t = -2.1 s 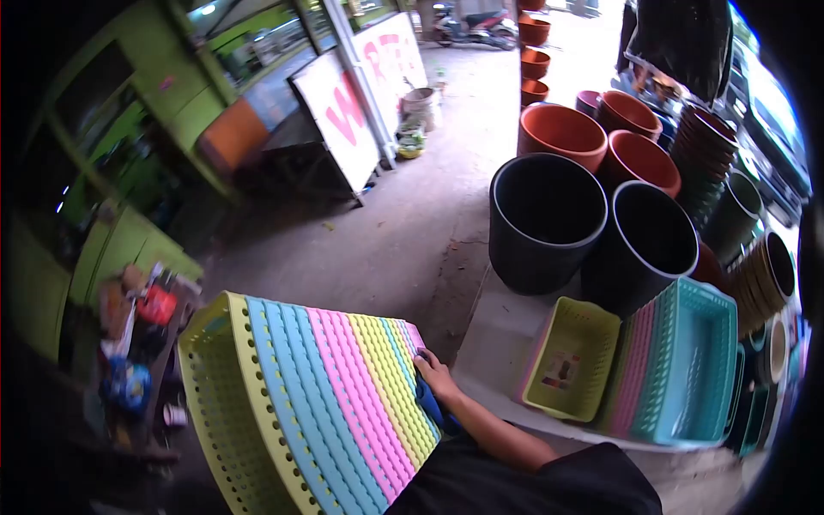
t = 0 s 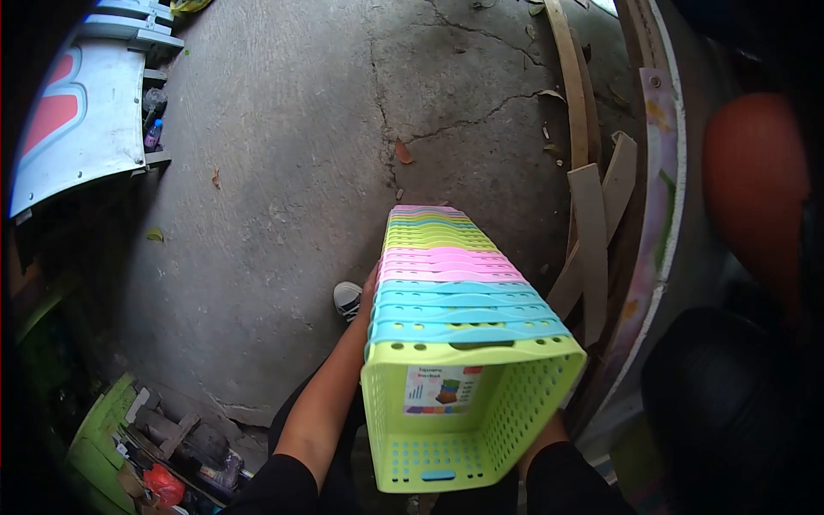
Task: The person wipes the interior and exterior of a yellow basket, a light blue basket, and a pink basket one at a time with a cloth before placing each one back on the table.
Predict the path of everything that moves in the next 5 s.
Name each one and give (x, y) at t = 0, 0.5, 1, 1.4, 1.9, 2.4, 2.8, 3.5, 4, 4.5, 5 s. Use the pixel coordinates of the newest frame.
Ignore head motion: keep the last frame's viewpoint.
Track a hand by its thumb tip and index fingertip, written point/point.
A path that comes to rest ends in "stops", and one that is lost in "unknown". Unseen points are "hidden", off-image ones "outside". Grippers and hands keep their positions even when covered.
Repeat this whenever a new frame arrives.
yellow plastic basket: (461, 409) (449, 408) (451, 418) (453, 429) hidden hidden hidden hidden hidden hidden hidden
stack of multicolored baskets: (444, 270) (442, 233) stops
dark blue cloth: hidden (548, 387) (494, 462) (492, 466) hidden hidden hidden hidden hidden hidden hidden
right hand: (492, 283)/(482, 291) (590, 376)/(569, 365) (493, 491)/(505, 462) (486, 495)/(498, 468) unknown

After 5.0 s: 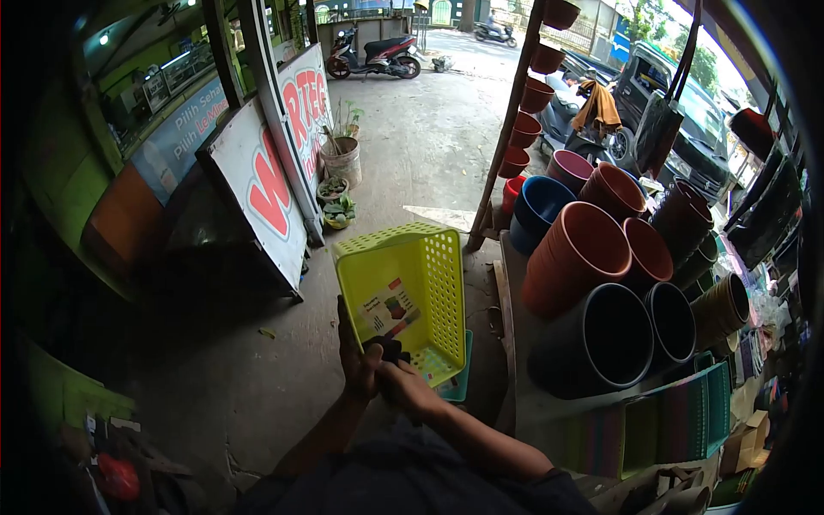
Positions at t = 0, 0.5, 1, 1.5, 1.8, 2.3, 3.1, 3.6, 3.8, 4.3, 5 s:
yellow plastic basket: (402, 304) (433, 343) (399, 314) (401, 312) (415, 303) (443, 300) (375, 266) (399, 305) (405, 308) (394, 313) (412, 317)
dark blue cloth: (386, 351) (406, 322) (457, 284) (448, 278) (432, 332) (431, 332) (413, 418) (484, 340) (484, 335) (435, 369) (420, 359)
left hand: (378, 349)/(361, 307) (400, 368)/(371, 325) (376, 333)/(355, 285) (380, 335)/(360, 281) (384, 337)/(361, 279) (401, 351)/(378, 279) (349, 313)/(338, 278) (363, 333)/(376, 314) (378, 333)/(376, 312) (383, 332)/(389, 322) (359, 333)/(410, 331)
right hand: (377, 370)/(374, 381) (403, 306)/(383, 308) (450, 317)/(449, 288) (438, 302)/(434, 262) (422, 356)/(417, 326) (407, 358)/(408, 341) (444, 412)/(429, 393) (471, 354)/(464, 340) (466, 350)/(469, 319) (424, 412)/(417, 376) (422, 407)/(399, 375)

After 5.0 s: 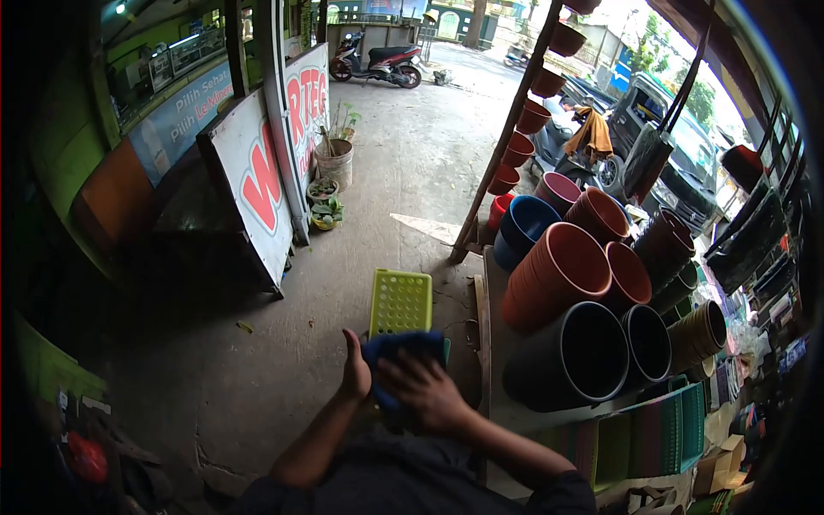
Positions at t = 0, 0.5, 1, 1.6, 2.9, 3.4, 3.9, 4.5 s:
yellow plastic basket: (400, 315) (405, 378) (416, 357) (399, 314) (421, 377) (449, 420) (518, 461) (518, 463)
dark blue cloth: (404, 358) (436, 312) (485, 299) (478, 344) (505, 339) (498, 448) (508, 506) (508, 502)
left hand: (348, 328)/(397, 329) (385, 368)/(387, 370) (372, 352)/(383, 351) (352, 313)/(388, 308) (397, 375)/(403, 375) (431, 445)/(430, 441) (497, 454)/(503, 438) (500, 461)/(497, 437)
right hand: (403, 405)/(384, 372) (430, 349)/(422, 308) (491, 308)/(469, 312) (450, 367)/(457, 337) (499, 349)/(496, 338) (483, 457)/(488, 453) (511, 498)/(518, 503) (509, 497)/(516, 499)

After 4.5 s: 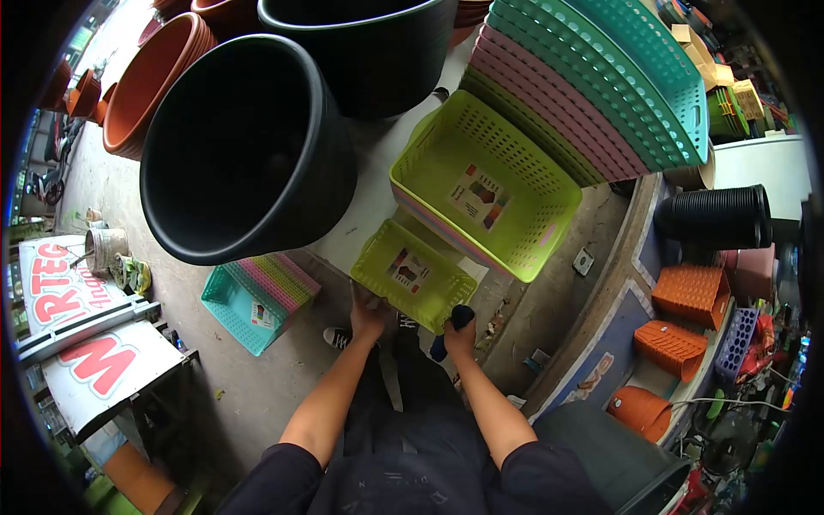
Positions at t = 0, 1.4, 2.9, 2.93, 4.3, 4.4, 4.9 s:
light blue plastic basket: (242, 309) (242, 309) (233, 309) (231, 309) (219, 391) (230, 378) (202, 406)
dark blue cloth: (455, 326) (451, 350) (261, 325) (259, 325) (292, 421) (298, 419) (209, 424)
left hand: (384, 302)/(352, 282) (352, 338)/(334, 320) (242, 341)/(237, 341) (240, 342)/(235, 342) (219, 429)/(189, 413) (227, 424)/(217, 380) (213, 467)/(185, 414)
right hand: (448, 320)/(462, 309) (451, 345)/(463, 338) (255, 317)/(260, 301) (254, 318)/(258, 302) (285, 411)/(278, 385) (287, 406)/(284, 382) (250, 445)/(196, 427)

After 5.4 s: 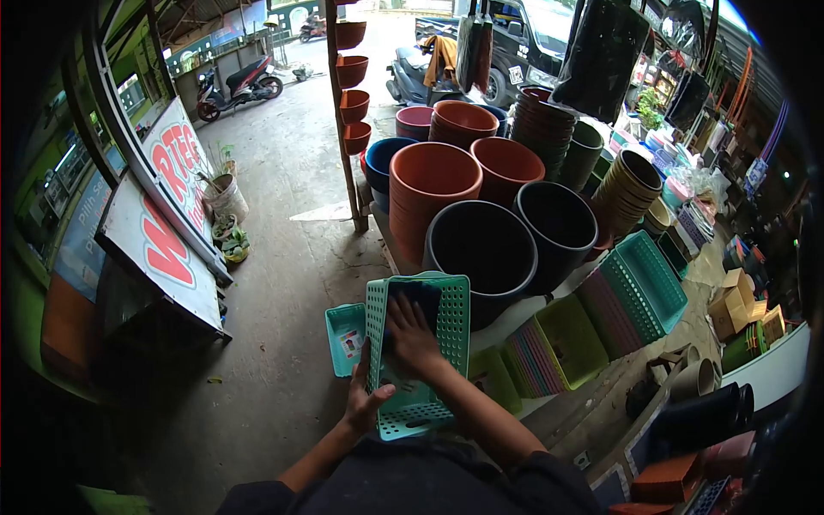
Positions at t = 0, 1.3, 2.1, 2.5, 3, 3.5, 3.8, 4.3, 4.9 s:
light blue plastic basket: (418, 353) (408, 344) (430, 395) (413, 395) (388, 387) (379, 346) (401, 357) (413, 407) (412, 392)
dark blue cloth: (412, 306) (383, 383) (414, 359) (419, 339) (436, 346) (385, 411) (441, 395) (455, 368) (465, 350)
left hand: (388, 390)/(368, 343) (374, 383)/(357, 334) (392, 418)/(374, 370) (374, 393)/(375, 359) (360, 399)/(355, 358) (346, 371)/(351, 345) (364, 367)/(363, 349) (388, 404)/(387, 399) (346, 385)/(355, 396)
right hand: (384, 350)/(379, 307) (379, 384)/(362, 394) (425, 334)/(393, 342) (422, 370)/(405, 340) (420, 373)/(416, 342) (373, 443)/(365, 422) (423, 420)/(410, 406) (465, 406)/(456, 368) (451, 374)/(451, 341)

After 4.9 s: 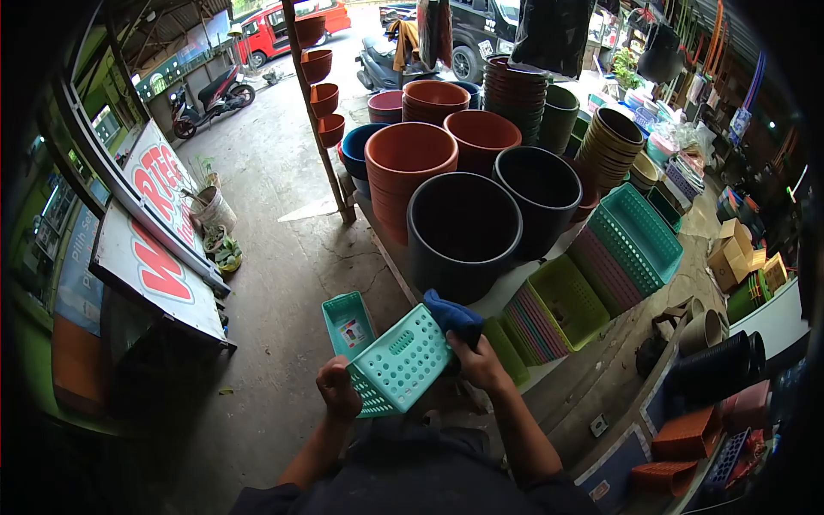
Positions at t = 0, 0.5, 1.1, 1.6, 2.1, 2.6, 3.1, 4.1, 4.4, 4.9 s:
light blue plastic basket: (399, 364) (414, 332) (407, 323) (389, 307) (393, 329) (415, 364) (419, 376) (424, 334) (479, 371) (508, 359)
dark blue cloth: (453, 319) (407, 345) (413, 357) (440, 356) (484, 334) (468, 325) (418, 311) (504, 384) (529, 418) (520, 415)
left hand: (337, 367)/(350, 378) (365, 340)/(371, 350) (388, 326)/(394, 331) (330, 315)/(347, 302) (373, 349)/(368, 340) (349, 328)/(373, 324) (348, 323)/(373, 313) (397, 339)/(397, 328) (474, 419)/(489, 412) (481, 389)/(491, 385)
right hand: (442, 345)/(439, 312) (386, 394)/(378, 338) (396, 403)/(383, 371) (405, 396)/(410, 363) (474, 352)/(468, 336) (467, 327)/(448, 339) (383, 365)/(385, 310) (517, 381)/(517, 373) (529, 400)/(533, 395) (528, 401)/(536, 398)

